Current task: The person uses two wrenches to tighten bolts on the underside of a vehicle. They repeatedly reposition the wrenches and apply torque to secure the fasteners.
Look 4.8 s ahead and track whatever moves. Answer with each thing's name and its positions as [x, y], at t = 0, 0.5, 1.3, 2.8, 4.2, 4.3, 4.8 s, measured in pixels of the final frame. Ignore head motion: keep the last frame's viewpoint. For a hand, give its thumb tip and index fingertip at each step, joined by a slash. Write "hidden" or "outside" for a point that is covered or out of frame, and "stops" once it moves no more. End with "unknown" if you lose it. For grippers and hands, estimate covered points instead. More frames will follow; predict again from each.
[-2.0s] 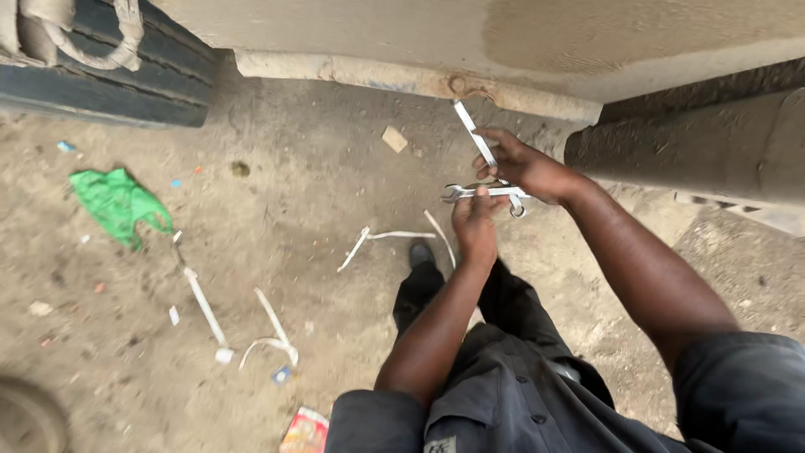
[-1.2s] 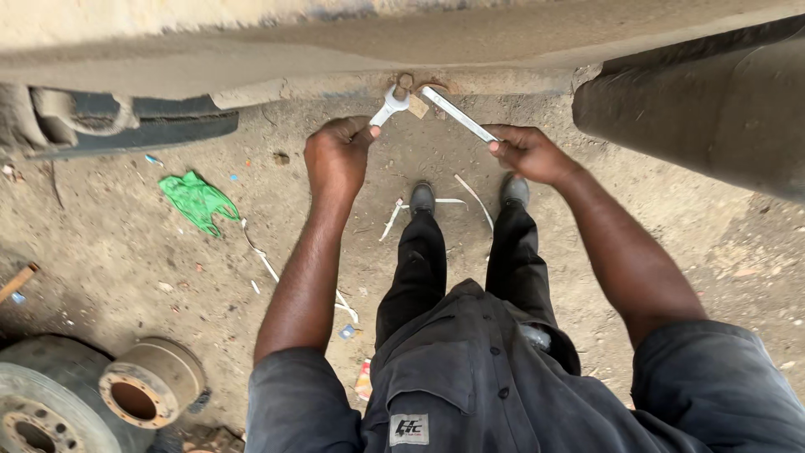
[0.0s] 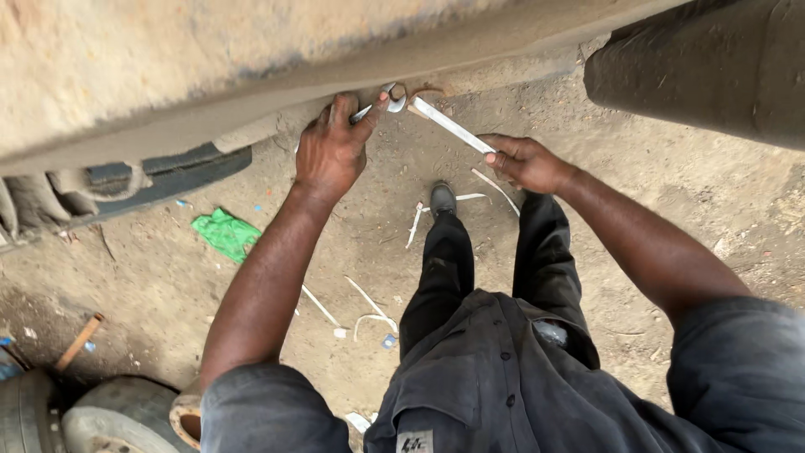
silver open-ended wrench: [350, 122] [352, 117] [351, 134] [404, 132] [383, 142] [399, 139] [400, 142]
long silver combination wrench: [468, 138] [378, 153] [460, 111] [448, 157] [415, 175] [407, 157] [410, 172]
left hand: [351, 130]/[385, 96] [360, 134]/[382, 86] [356, 137]/[355, 109] [410, 139]/[398, 132] [378, 158]/[376, 126] [393, 158]/[385, 124] [382, 160]/[383, 120]
right hand: [481, 158]/[469, 141] [362, 195]/[366, 159] [429, 97]/[449, 127] [422, 98]/[415, 100] [417, 114]/[408, 92] [407, 118]/[405, 97] [406, 117]/[400, 102]

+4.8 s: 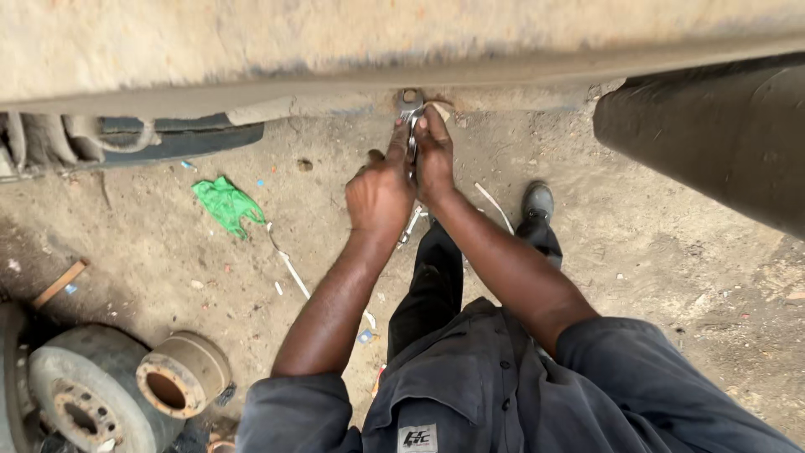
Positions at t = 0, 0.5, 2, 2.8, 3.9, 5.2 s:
silver open-ended wrench: [406, 145] [357, 110] [353, 141] [395, 149] [387, 154] [353, 175]
long silver combination wrench: [414, 176] [481, 168] [485, 154] [366, 168] [365, 173] [414, 197]
left hand: [387, 159]/[394, 121] [346, 119]/[381, 108] [351, 157]/[375, 125] [399, 182]/[385, 135] [383, 172]/[380, 146] [349, 179]/[350, 152]
right hand: [418, 123]/[415, 108] [443, 105]/[429, 114] [477, 196]/[474, 197] [341, 202]/[340, 194] [342, 204]/[335, 199] [410, 215]/[398, 212]

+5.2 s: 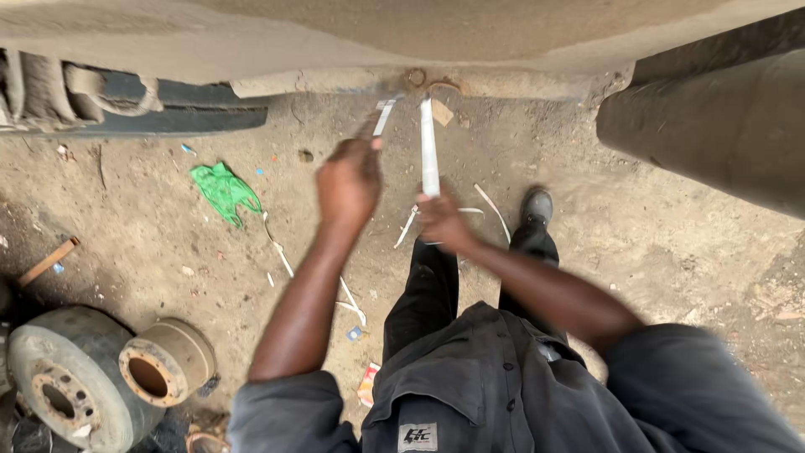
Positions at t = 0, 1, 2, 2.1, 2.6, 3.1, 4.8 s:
silver open-ended wrench: [374, 138] [383, 132] [439, 138] [438, 136] [376, 161] [343, 163] [409, 149]
long silver combination wrench: [430, 170] [499, 154] [398, 157] [398, 155] [431, 175] [469, 171] hidden
left hand: [369, 143]/[371, 113] [387, 145]/[407, 118] [439, 152]/[430, 127] [443, 149]/[429, 122] [393, 168]/[379, 169] [350, 173]/[343, 168] [417, 125]/[421, 148]
right hand: [425, 187]/[412, 185] [496, 206]/[481, 194] [372, 181]/[371, 175] [372, 181]/[370, 174] [439, 214]/[433, 186] [470, 196]/[467, 196] [386, 211]/[386, 204]

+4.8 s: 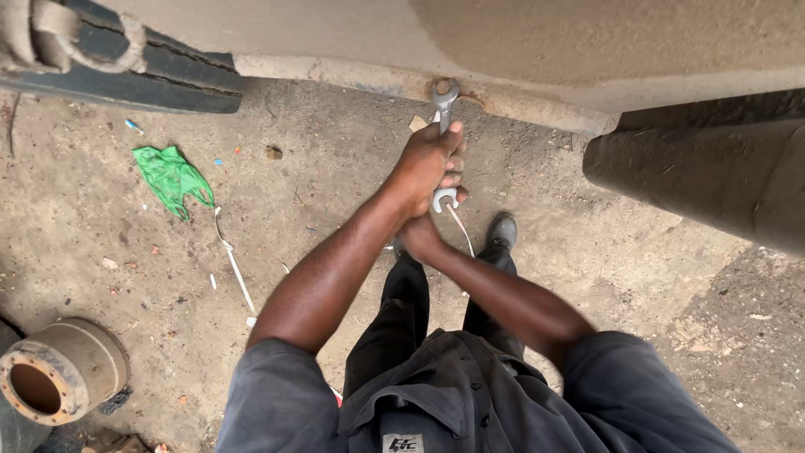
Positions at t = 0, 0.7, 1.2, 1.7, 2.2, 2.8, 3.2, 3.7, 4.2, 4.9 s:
silver open-ended wrench: [444, 145] [441, 179] [413, 129] [388, 107] [386, 116] [357, 119] [426, 128] [431, 123] [405, 121] [429, 138]
long silver combination wrench: hidden [466, 179] [391, 152] [392, 141] [406, 177] [484, 165] [381, 140] [377, 141] [439, 169] [407, 158]
left hand: [458, 121]/[457, 146] [456, 153]/[464, 170] [403, 130]/[405, 101] [396, 112]/[403, 88] [383, 125]/[400, 90] [360, 129]/[364, 116] [423, 155]/[420, 121] [419, 140]/[417, 95] [410, 135]/[391, 121] [430, 145]/[415, 129]
right hand: [391, 211]/[391, 204] [457, 214]/[449, 199] [349, 186]/[346, 183] [359, 180]/[350, 171] [385, 205]/[381, 203] [482, 202]/[478, 205] [348, 155]/[343, 152] [344, 155]/[333, 158] [429, 219]/[415, 208] [385, 187]/[376, 183]

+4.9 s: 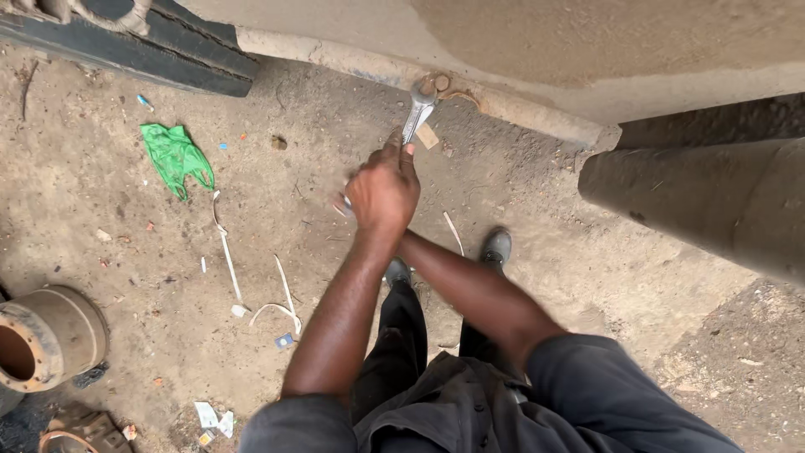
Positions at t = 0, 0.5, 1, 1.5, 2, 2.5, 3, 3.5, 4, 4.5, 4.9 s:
silver open-ended wrench: [406, 138] [430, 138] [423, 140] [471, 203] [397, 221] [494, 178] [528, 128] [582, 113] [537, 166] [517, 142] [555, 125]
long silver combination wrench: [387, 159] [374, 147] [370, 158] [457, 186] [563, 219] [500, 164] [455, 147] [464, 142] [520, 197] [543, 167] [437, 122]
left hand: [407, 145]/[393, 129] [433, 154]/[414, 130] [430, 135]/[435, 141] [465, 202]/[473, 197] [427, 218]/[426, 221] [506, 169]/[508, 185] [546, 104]/[558, 118] [582, 84]/[601, 95] [556, 144]/[546, 166] [529, 117]/[534, 134] [556, 93]/[568, 111]
right hand: [363, 186]/[354, 182] [331, 166]/[325, 165] [339, 182]/[334, 186] [402, 247]/[401, 254] [572, 240]/[549, 248] [479, 201]/[472, 192] [418, 169]/[408, 172] [438, 171]/[420, 172] [512, 236]/[506, 249] [546, 210]/[533, 210] [393, 148]/[388, 144]

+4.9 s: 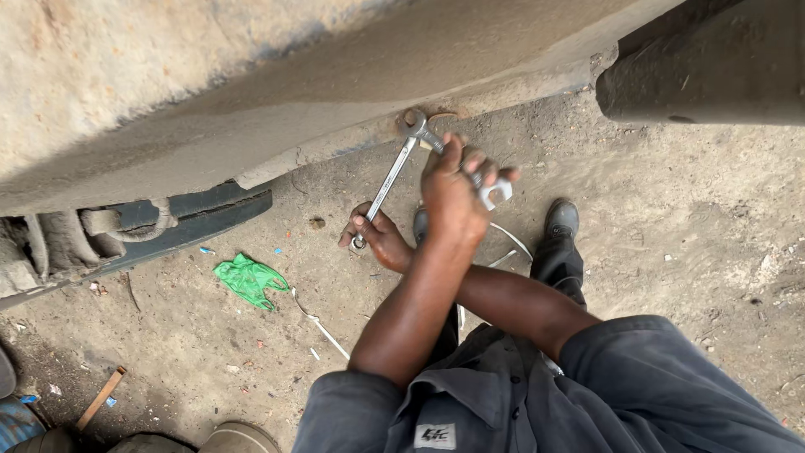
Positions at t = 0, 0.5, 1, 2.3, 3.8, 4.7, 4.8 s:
silver open-ended wrench: [459, 159] [483, 136] [450, 170] [417, 180] [432, 185] [458, 133] [457, 134]
long silver combination wrench: [386, 186] [394, 193] [453, 194] [407, 190] [515, 164] [381, 185] [387, 187]
left hand: [444, 135]/[464, 143] [470, 115]/[486, 117] [441, 142]/[453, 151] [409, 163]/[422, 163] [432, 172]/[449, 199] [459, 117]/[479, 128] [461, 115]/[482, 132]
right hand: [359, 225]/[355, 224] [372, 229]/[364, 235] [452, 225]/[444, 233] [412, 233]/[405, 214] [552, 191]/[557, 201] [352, 219]/[351, 222] [361, 224]/[362, 228]

